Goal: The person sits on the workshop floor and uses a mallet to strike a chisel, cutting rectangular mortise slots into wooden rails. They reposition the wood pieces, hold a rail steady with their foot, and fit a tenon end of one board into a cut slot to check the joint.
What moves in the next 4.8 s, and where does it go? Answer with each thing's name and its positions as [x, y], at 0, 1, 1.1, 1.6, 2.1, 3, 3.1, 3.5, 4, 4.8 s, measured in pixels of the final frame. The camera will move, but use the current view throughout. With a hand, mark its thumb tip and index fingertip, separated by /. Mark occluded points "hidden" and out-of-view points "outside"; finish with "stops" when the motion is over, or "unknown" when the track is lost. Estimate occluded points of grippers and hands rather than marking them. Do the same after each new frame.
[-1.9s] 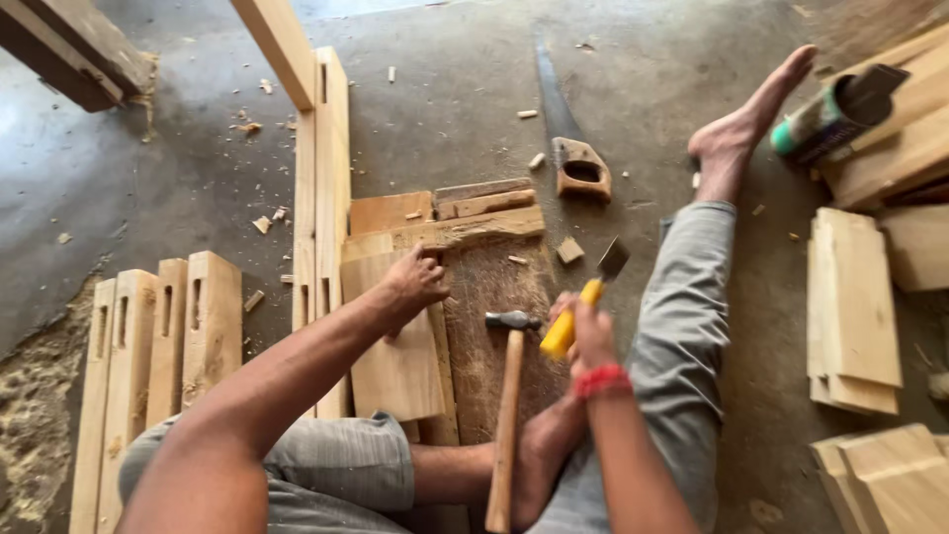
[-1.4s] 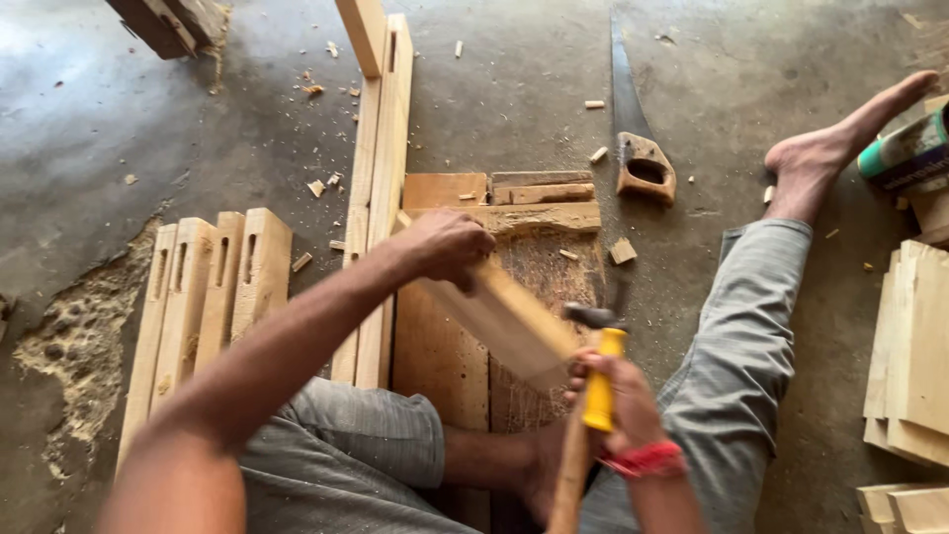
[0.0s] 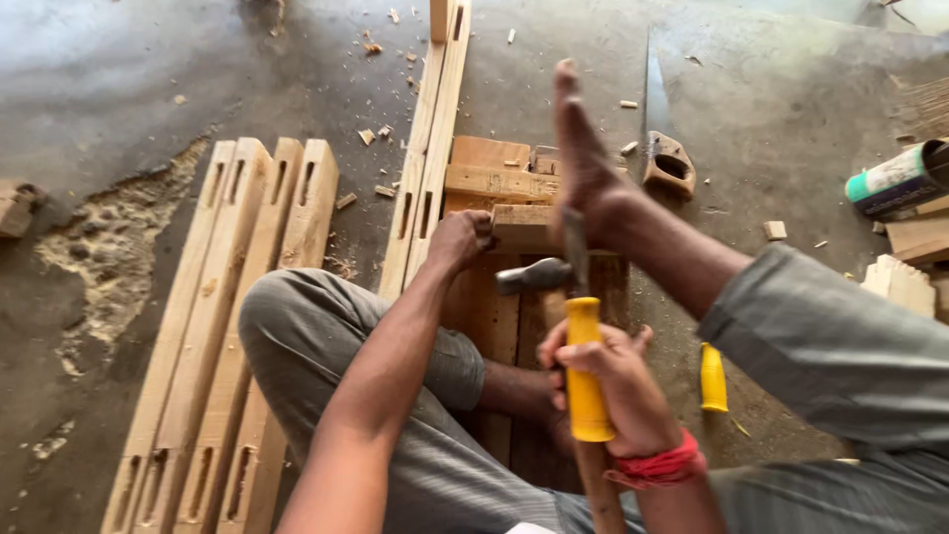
ball-peen hammer with wooden handle: [566, 356] hidden hidden [536, 306] [534, 295] [535, 298] [535, 304] [538, 286] [720, 129] [706, 128]
wide chisel with yellow handle: [584, 341] [546, 313] [523, 271] [475, 94] [470, 119] [493, 122] [493, 122] [499, 132] [508, 139] [513, 150]
left hand: [497, 239]/[500, 224] [546, 375]/[569, 290] [578, 346]/[581, 299] [511, 74]/[503, 87] [505, 107]/[492, 115] [528, 120]/[515, 125] [528, 120]/[513, 125] [531, 133]/[520, 134] [541, 141]/[521, 145] [537, 167]/[524, 165]
right hand: [563, 352]/[554, 351] [582, 105]/[557, 127] [588, 84]/[561, 107] [584, 85]/[545, 102] [580, 73]/[551, 103] [575, 76]/[550, 110] [574, 88]/[552, 120] [556, 100]/[536, 121] [713, 83]/[713, 71] [522, 127]/[540, 118]

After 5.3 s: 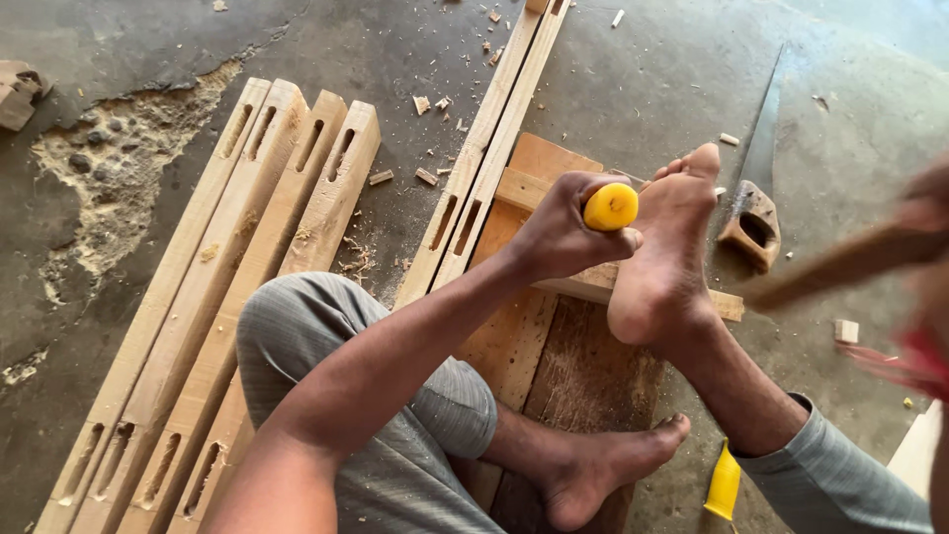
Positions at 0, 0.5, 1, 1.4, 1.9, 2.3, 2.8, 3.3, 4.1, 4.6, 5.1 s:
ball-peen hammer with wooden handle: [853, 260] [851, 263] [844, 258] [862, 191] [855, 282] [776, 144] [754, 158] [719, 169] [665, 225] [633, 363] [581, 455]
wide chisel with yellow handle: [607, 209] [608, 211] [607, 211] [604, 212] [604, 212] [606, 212] [607, 216] [600, 217] [588, 218] [561, 165] [527, 243]
left hand: [637, 238]/[620, 229] [641, 243]/[626, 233] [638, 242]/[623, 233] [635, 242]/[614, 233] [634, 245]/[624, 228] [636, 245]/[632, 224] [631, 249]/[620, 235] [624, 246]/[615, 235] [612, 248]/[605, 240] [594, 189]/[578, 186] [552, 272]/[561, 252]
right hand: [666, 168]/[654, 191] [690, 175]/[663, 188] [692, 173]/[677, 185] [688, 155]/[675, 170] [684, 165]/[663, 180] [672, 155]/[675, 173] [668, 165]/[667, 173] [713, 222]/[715, 207] [662, 243]/[674, 217] [638, 397]/[625, 354] [583, 331]/[590, 319]

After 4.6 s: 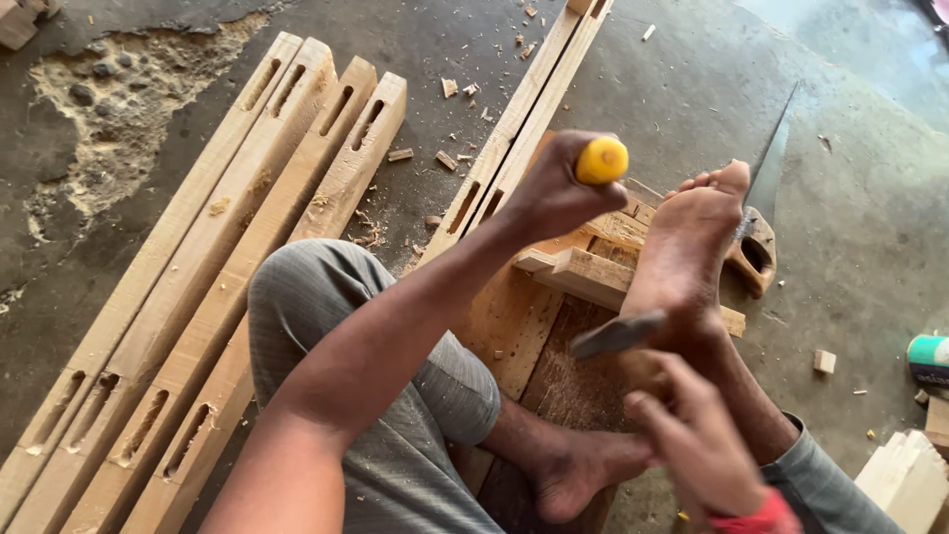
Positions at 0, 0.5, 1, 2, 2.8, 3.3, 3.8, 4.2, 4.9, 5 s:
ball-peen hammer with wooden handle: [641, 368] [580, 453] [580, 453] [580, 453] [569, 412] [550, 403] [550, 402] [586, 389] [812, 157] [935, 321]
wide chisel with yellow handle: [599, 163] [541, 239] [578, 264] [576, 134] [590, 141] [622, 142] [632, 156] [637, 180] [646, 191] [642, 188]
short wooden board with tenon ends: [605, 282] [605, 282] [649, 313] [643, 293] [614, 275] stops
left hand: [628, 191]/[613, 186] [563, 271]/[574, 253] [575, 293]/[589, 274] [597, 154]/[580, 136] [634, 144]/[635, 137] [657, 162]/[653, 160] [661, 189]/[662, 181] [657, 209]/[662, 200] [660, 225]/[669, 208] [660, 221]/[668, 206]
right hand: [638, 402]/[629, 359] [585, 333]/[590, 322] [618, 280]/[608, 288] [620, 338]/[647, 291] [554, 388]/[573, 395] [532, 395]/[549, 390] [534, 395]/[552, 386] [570, 387]/[576, 382] [791, 188]/[778, 183] [764, 180]/[726, 181]

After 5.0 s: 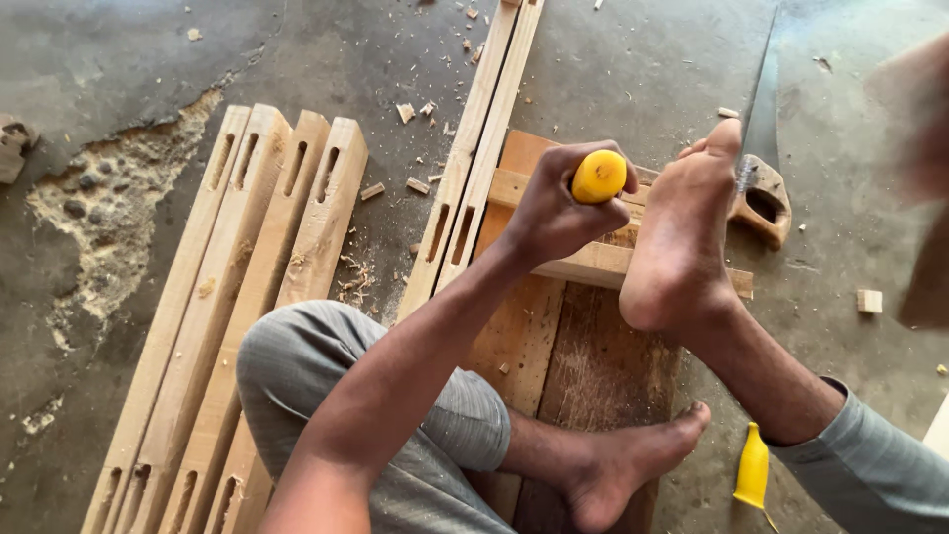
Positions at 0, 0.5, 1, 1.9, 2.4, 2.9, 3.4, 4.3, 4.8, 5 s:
ball-peen hammer with wooden handle: [927, 267] [897, 247] [884, 240] [623, 168] [636, 171] [638, 198] [638, 197] [641, 222] [682, 238] [708, 296]
wide chisel with yellow handle: [596, 178] [604, 172] [603, 171] [594, 180] [581, 182] [591, 190] [589, 206] [586, 191] [585, 194] [597, 194]
left hand: [622, 208]/[627, 191] [633, 203]/[634, 188] [637, 207]/[643, 187] [629, 215]/[631, 196] [620, 208]/[616, 199] [623, 220]/[621, 212] [615, 233]/[622, 215] [613, 219]/[613, 212] [610, 223]/[608, 212] [606, 232]/[600, 213]
right hand: [725, 140]/[690, 148] [722, 141]/[687, 150] [718, 153]/[682, 156] [675, 119]/[683, 132] [681, 157]/[683, 155] [644, 198]/[683, 200] [680, 226]/[694, 219] [661, 224]/[674, 218] [665, 240]/[697, 255] [674, 275]/[672, 271]

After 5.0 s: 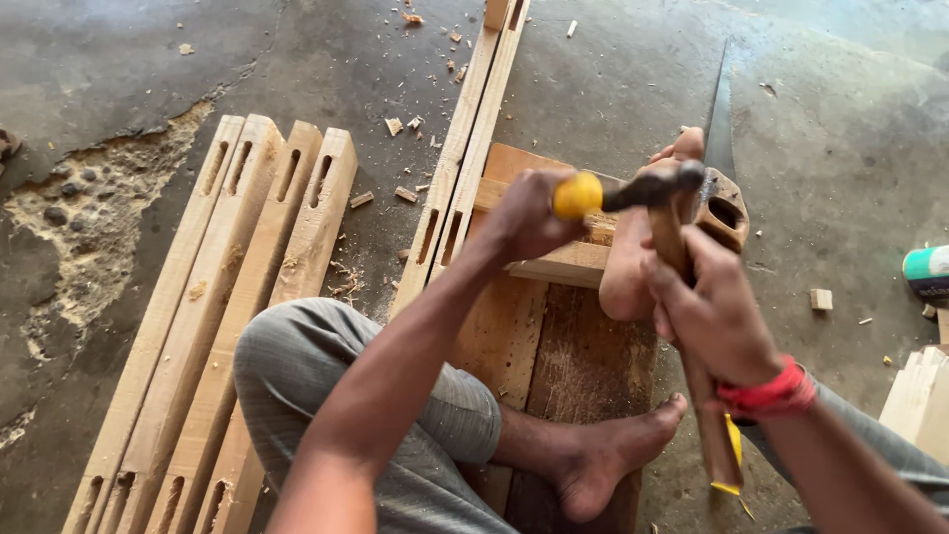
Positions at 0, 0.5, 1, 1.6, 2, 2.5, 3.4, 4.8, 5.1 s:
ball-peen hammer with wooden handle: [675, 260] [560, 398] [561, 396] [561, 454] [561, 454] [561, 454] [561, 454] [548, 394] [548, 394]
wide chisel with yellow handle: [574, 197] [489, 244] [457, 271] [236, 252] [248, 294] [261, 297] [237, 334] stops
short wooden board with tenon ends: [580, 264] [580, 264] [580, 264] [556, 257] [558, 254] [599, 258] [522, 272] [371, 186] [377, 188]
left hand: [583, 232]/[577, 216] [510, 266]/[510, 246] [471, 296]/[475, 272] [264, 260]/[213, 237] [281, 298]/[240, 271] [285, 310]/[240, 276] [472, 252]/[459, 211] [323, 70]/[409, 146] [340, 62]/[414, 151]
right hand: [646, 266]/[644, 263] [527, 363]/[534, 369] [531, 360]/[534, 363] [544, 265]/[571, 213] [548, 254]/[560, 212] [585, 257]/[588, 217] [542, 233]/[534, 214] [533, 385]/[537, 376] [532, 384]/[537, 374]

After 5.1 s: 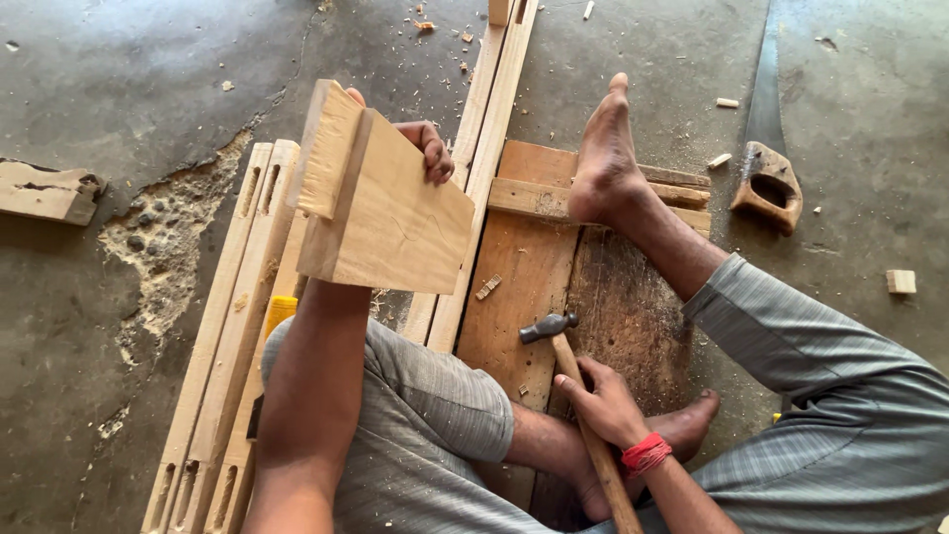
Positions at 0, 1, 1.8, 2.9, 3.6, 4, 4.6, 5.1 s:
ball-peen hammer with wooden handle: [578, 389] [594, 334] [513, 74] outside [473, 63] [553, 141] [596, 381] [590, 352]
short wooden board with tenon ends: [383, 200] [423, 171] [470, 190] [486, 189] [444, 193] [435, 197] [432, 198] [441, 226]
left hand: [344, 85]/[419, 160] [430, 109]/[475, 121] [469, 90]/[506, 125] [471, 105]/[512, 127] [454, 147]/[490, 148] [444, 149]/[483, 151] [396, 81]/[477, 146] [429, 87]/[483, 162]
right hand: [560, 379]/[567, 369] [585, 343]/[587, 343] [603, 124]/[559, 24] [654, 79]/[628, 4] [539, 128]/[506, 68] [592, 199]/[583, 140] [591, 395]/[590, 386] [579, 160]/[616, 80]

